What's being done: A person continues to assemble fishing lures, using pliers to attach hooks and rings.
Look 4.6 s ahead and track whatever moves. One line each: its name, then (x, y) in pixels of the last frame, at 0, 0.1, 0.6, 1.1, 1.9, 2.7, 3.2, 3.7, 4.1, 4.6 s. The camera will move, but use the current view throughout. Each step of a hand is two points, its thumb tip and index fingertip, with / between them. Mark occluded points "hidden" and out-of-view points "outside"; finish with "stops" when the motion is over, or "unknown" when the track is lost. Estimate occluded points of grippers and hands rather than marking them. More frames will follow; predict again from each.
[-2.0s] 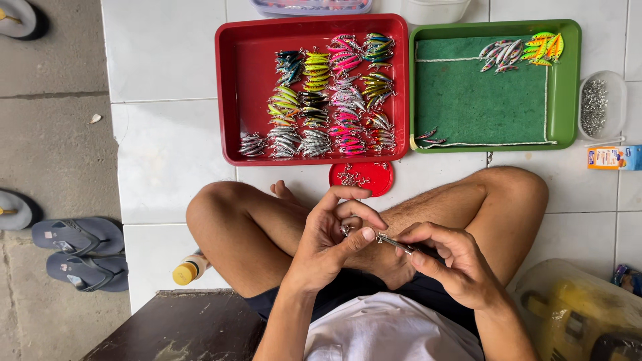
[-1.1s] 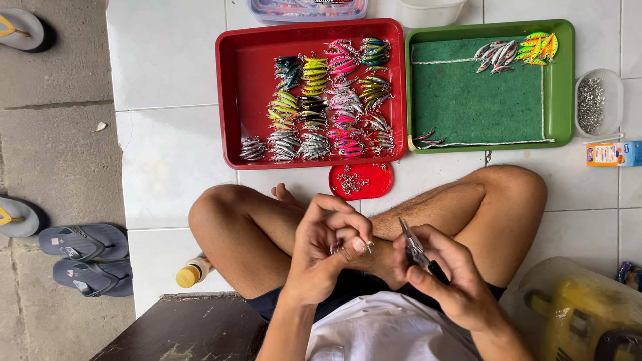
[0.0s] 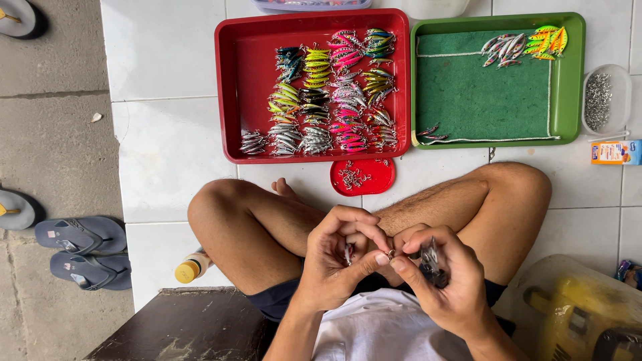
black-handled metal pliers: (431, 263) (433, 251) (403, 255) (398, 256) (400, 261) (409, 275) (396, 265) (400, 266) (409, 233) (386, 241)
pink and silver fishing lure: (348, 253) (355, 254) (348, 242) (347, 241) (349, 236) (346, 238) (348, 241) (348, 240) (352, 220) (355, 208)
small metal hook: (390, 255) (395, 255) (382, 235) (378, 228) (381, 226) (387, 228) (385, 227) (388, 227) hidden hidden
left hand: (390, 253)/(374, 225) (391, 253)/(378, 222) (380, 234)/(365, 210) (377, 227)/(361, 211) (378, 225)/(360, 206) (385, 232)/(358, 204) (382, 232)/(359, 203) (385, 233)/(364, 203) (351, 225)/(354, 213) (360, 220)/(361, 210)
right hand: (399, 259)/(410, 251) (400, 258)/(407, 247) (414, 267)/(389, 265) (406, 266)/(384, 272) (407, 258)/(389, 281) (414, 261)/(395, 291) (407, 263)/(379, 276) (410, 262)/(385, 277) (414, 220)/(397, 238) (390, 235)/(375, 250)

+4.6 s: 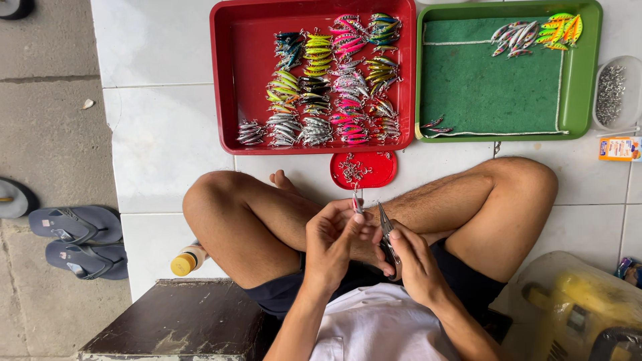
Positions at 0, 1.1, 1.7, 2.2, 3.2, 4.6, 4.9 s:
black-handled metal pliers: (388, 237) (385, 231) (385, 231) (385, 230) (388, 234) (373, 208) (368, 200)
pink and silver fishing lure: (357, 203) (366, 207) (365, 209) (368, 210) (371, 212) (358, 182) (347, 166)
left hand: (362, 215)/(364, 205) (374, 221)/(373, 210) (373, 221)/(373, 208) (371, 218)/(375, 209) (374, 222)/(377, 209) (360, 187)/(364, 181) (347, 172)/(355, 166)
right hand: (392, 231)/(377, 246) (392, 238)/(392, 255) (390, 241)/(378, 239) (388, 239)/(377, 243) (394, 246)/(388, 233) (379, 219)/(376, 217) (373, 200)/(364, 218)

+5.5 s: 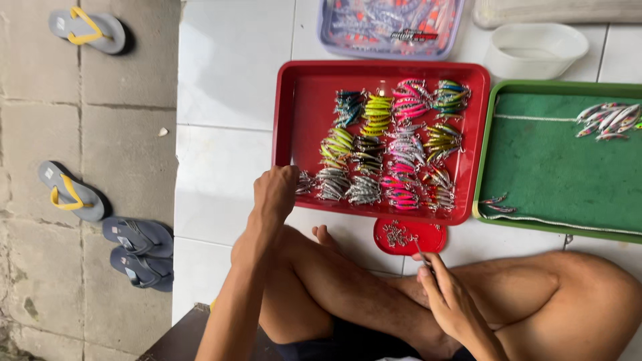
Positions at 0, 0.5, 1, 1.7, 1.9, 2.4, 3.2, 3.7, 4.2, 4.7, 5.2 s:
black-handled metal pliers: (425, 261) (537, 232) (525, 205) (440, 257) (439, 255) (454, 307) outside outside outside outside outside
pink and silver fishing lure: hidden hidden hidden (361, 270) (373, 286) (394, 282) (403, 360) (411, 357) (418, 354) (410, 343) (394, 353)
small metal hook: hidden hidden hidden hidden hidden (422, 296) outside outside outside (444, 353) outside
left hand: (282, 184)/(290, 187) (290, 182)/(295, 172) (352, 215)/(354, 208) (362, 271)/(372, 274) (374, 284)/(387, 288) (410, 290)/(414, 282) outside outside outside (446, 356)/(443, 352) outside
right hand: (424, 268)/(415, 258) (512, 230)/(519, 224) (503, 212)/(510, 200) (434, 262)/(447, 250) (432, 258)/(445, 251) (464, 308)/(462, 308) outside/(453, 355) outside outside outside outside

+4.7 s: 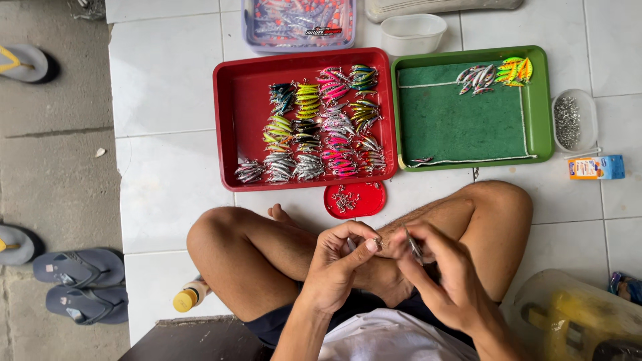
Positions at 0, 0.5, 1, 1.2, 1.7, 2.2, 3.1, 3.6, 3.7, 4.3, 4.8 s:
black-handled metal pliers: (414, 249) (383, 262) (394, 285) (404, 288) (386, 282) (386, 276) (390, 260) (382, 258) (381, 258) (381, 260) (397, 292)
pink and silver fishing lure: (351, 244) (336, 245) (351, 252) (353, 253) (349, 253) (348, 250) (346, 240) (356, 243) (356, 244) (359, 249) (359, 256)
left hand: (379, 243)/(378, 243) (370, 244)/(371, 245) (382, 252)/(381, 255) (385, 252)/(384, 252) (380, 250)/(382, 257) (379, 247)/(380, 252) (351, 239)/(354, 239) (361, 243)/(363, 254) (362, 244)/(364, 253) (365, 251)/(362, 255) (367, 254)/(366, 264)
right hand: (401, 255)/(392, 250) (386, 266)/(375, 284) (401, 270)/(378, 295) (407, 272)/(394, 300) (397, 273)/(370, 293) (392, 274)/(368, 288) (393, 256)/(381, 280) (388, 262)/(373, 273) (387, 262)/(374, 275) (384, 267)/(376, 273) (397, 273)/(390, 305)

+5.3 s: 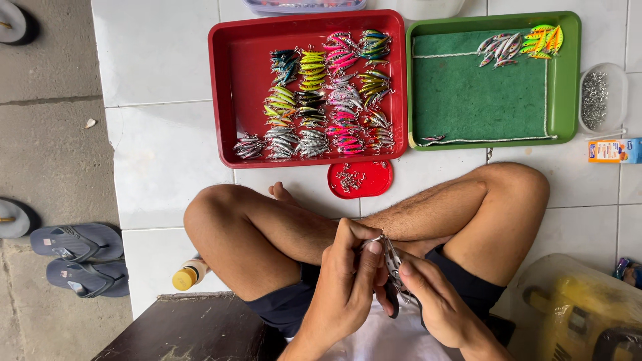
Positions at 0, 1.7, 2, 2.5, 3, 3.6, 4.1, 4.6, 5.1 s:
black-handled metal pliers: (395, 274) (398, 258) (410, 287) (399, 292) (397, 278) (399, 279) (402, 276) (407, 279) (402, 265)
pink and silver fishing lure: (372, 241) (373, 248) (376, 254) (379, 263) (369, 253) (367, 253) (367, 245) (367, 238) (366, 232)
left hand: (378, 243)/(376, 252) (378, 254)/(375, 249) (380, 260)/(373, 253) (381, 263)/(372, 254) (378, 250)/(376, 259) (380, 249)/(380, 256) (384, 249)/(382, 252) (389, 250)/(384, 260) (366, 232)/(366, 228)
right hand: (401, 262)/(386, 287) (402, 267)/(388, 259) (414, 274)/(408, 303) (409, 279)/(402, 324) (401, 272)/(384, 302) (405, 272)/(386, 302) (407, 269)/(394, 303) (413, 269)/(404, 306) (401, 249)/(394, 275)

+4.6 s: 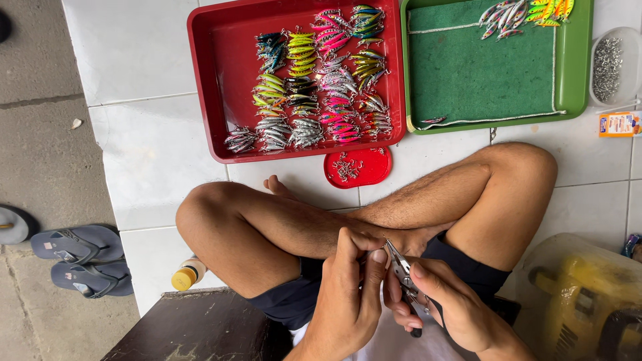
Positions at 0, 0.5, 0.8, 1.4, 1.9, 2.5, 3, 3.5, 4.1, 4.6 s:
black-handled metal pliers: (405, 277) (400, 261) (394, 198) (382, 178) (401, 218) (406, 239) (415, 237) (401, 235) (414, 225) (396, 256)
pink and silver fishing lure: (361, 237) (361, 229) (321, 208) (316, 203) (341, 212) (344, 221) (334, 215) (371, 242) (353, 238) (344, 240)
small metal hook: hidden hidden hidden hidden (375, 199) (371, 206) hidden hidden (384, 246) (370, 240)
left hand: (384, 251)/(379, 261) (361, 229)/(361, 224) (325, 212)/(327, 201) (325, 208)/(317, 186) (356, 216)/(344, 182) (368, 212)/(339, 197) (355, 218)/(323, 197) (363, 253)/(368, 216) (381, 249)/(360, 211) (370, 245)/(350, 206)
right hand: (411, 266)/(404, 304) (399, 245)/(392, 271) (387, 209)/(393, 194) (375, 180)/(376, 176) (411, 222)/(397, 220) (400, 242)/(390, 227) (399, 246)/(394, 221) (378, 246)/(384, 235) (387, 242)/(396, 230) (402, 271)/(379, 261)

